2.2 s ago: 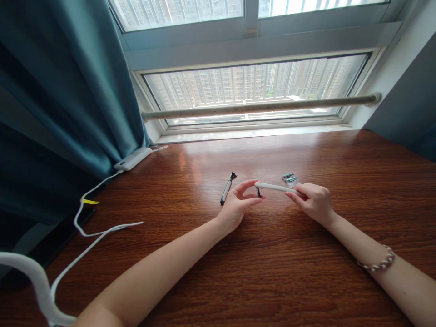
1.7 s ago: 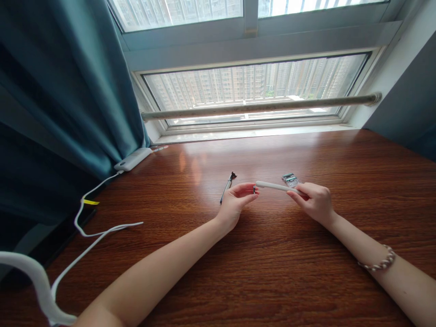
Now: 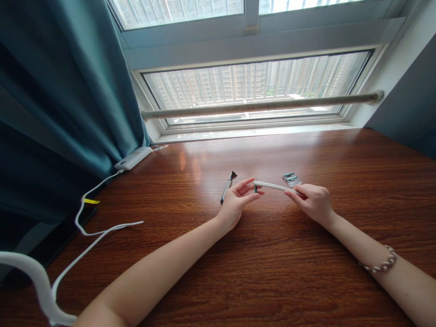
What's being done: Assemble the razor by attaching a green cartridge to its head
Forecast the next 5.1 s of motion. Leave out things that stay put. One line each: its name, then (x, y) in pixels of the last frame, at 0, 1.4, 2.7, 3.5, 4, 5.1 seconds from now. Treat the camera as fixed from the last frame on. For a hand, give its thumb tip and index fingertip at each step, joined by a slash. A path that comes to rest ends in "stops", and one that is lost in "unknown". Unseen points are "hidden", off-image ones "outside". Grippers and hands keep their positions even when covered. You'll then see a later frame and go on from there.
left hand: (259, 196)/(255, 180) (259, 196)/(258, 190) (252, 188)/(255, 182) (250, 184)/(257, 179) (253, 186)/(260, 187) (255, 189)/(261, 185)

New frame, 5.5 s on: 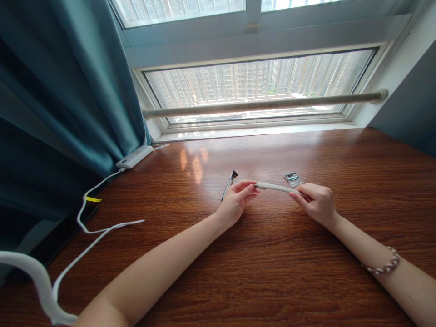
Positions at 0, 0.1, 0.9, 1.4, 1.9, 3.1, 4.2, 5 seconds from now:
left hand: (253, 187)/(254, 184) (251, 186)/(251, 182) (253, 186)/(256, 185) (252, 185)/(255, 184) (252, 185)/(255, 185) (256, 191)/(257, 187) (259, 193)/(257, 183) (258, 194)/(251, 176)

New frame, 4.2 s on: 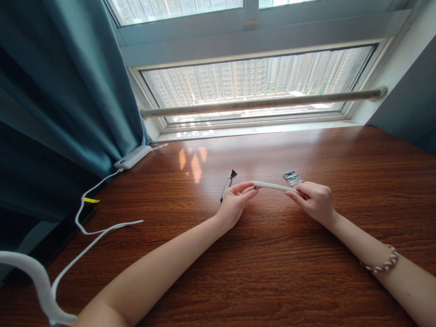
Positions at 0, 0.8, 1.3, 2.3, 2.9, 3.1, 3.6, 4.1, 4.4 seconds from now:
left hand: (257, 192)/(256, 182) (256, 193)/(249, 175) (256, 192)/(251, 178) (261, 198)/(256, 176) (257, 191)/(258, 183) (256, 191)/(257, 182) (254, 189)/(255, 181) (252, 185)/(255, 181) (258, 191)/(261, 187)
right hand: (288, 193)/(297, 197) (287, 192)/(298, 199) (288, 193)/(297, 199) (289, 191)/(299, 196) (289, 190)/(301, 197) (289, 190)/(301, 198) (287, 190)/(290, 192) (288, 189)/(287, 193) (289, 188)/(290, 190)

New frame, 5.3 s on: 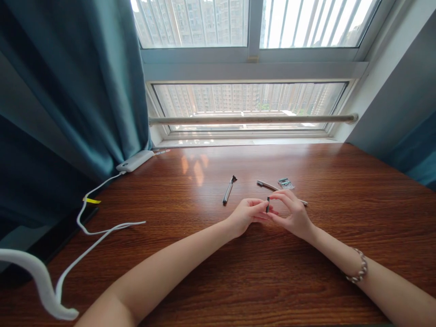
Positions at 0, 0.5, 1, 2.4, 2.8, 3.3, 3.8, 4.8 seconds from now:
green razor cartridge: (268, 205) (267, 205) (260, 181) (267, 180) stops
silver and black razor handle: (229, 191) (229, 191) (231, 187) (261, 197) (262, 198) (262, 199) stops
left hand: (267, 204)/(274, 210) (267, 202)/(276, 211) (233, 186)/(227, 186) (263, 190)/(264, 207) (265, 191)/(264, 208) (266, 193)/(265, 210) (267, 194)/(265, 212) (264, 195)/(264, 208)
right hand: (270, 212)/(270, 199) (269, 213)/(269, 199) (262, 186)/(261, 181) (274, 183)/(262, 179) (274, 185)/(261, 180) (275, 187)/(259, 182) (277, 188)/(261, 183) (274, 186)/(263, 179)

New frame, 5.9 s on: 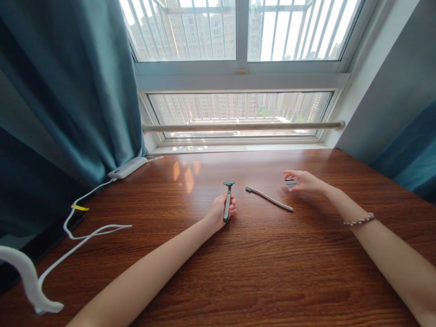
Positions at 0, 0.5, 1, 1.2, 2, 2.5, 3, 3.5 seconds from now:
green razor cartridge: (229, 183) (231, 183) (232, 184) (231, 184) (232, 184) (230, 184) (234, 190) (236, 194)
silver and black razor handle: (228, 203) (229, 205) (229, 205) (229, 205) (229, 206) (228, 206) (241, 213) (245, 219)
gray toothbrush: (269, 199) (269, 199) (269, 199) (268, 205) (310, 196) (372, 205) (383, 217) (383, 217)
clear packet of spare cartridges: (290, 182) (324, 188) (371, 197) stops
left hand: (229, 191)/(233, 197) (231, 192)/(235, 198) (230, 191)/(235, 198) (229, 190)/(235, 199) (230, 191)/(235, 199) (230, 193)/(234, 198) (239, 199)/(240, 205) (244, 206)/(245, 211)

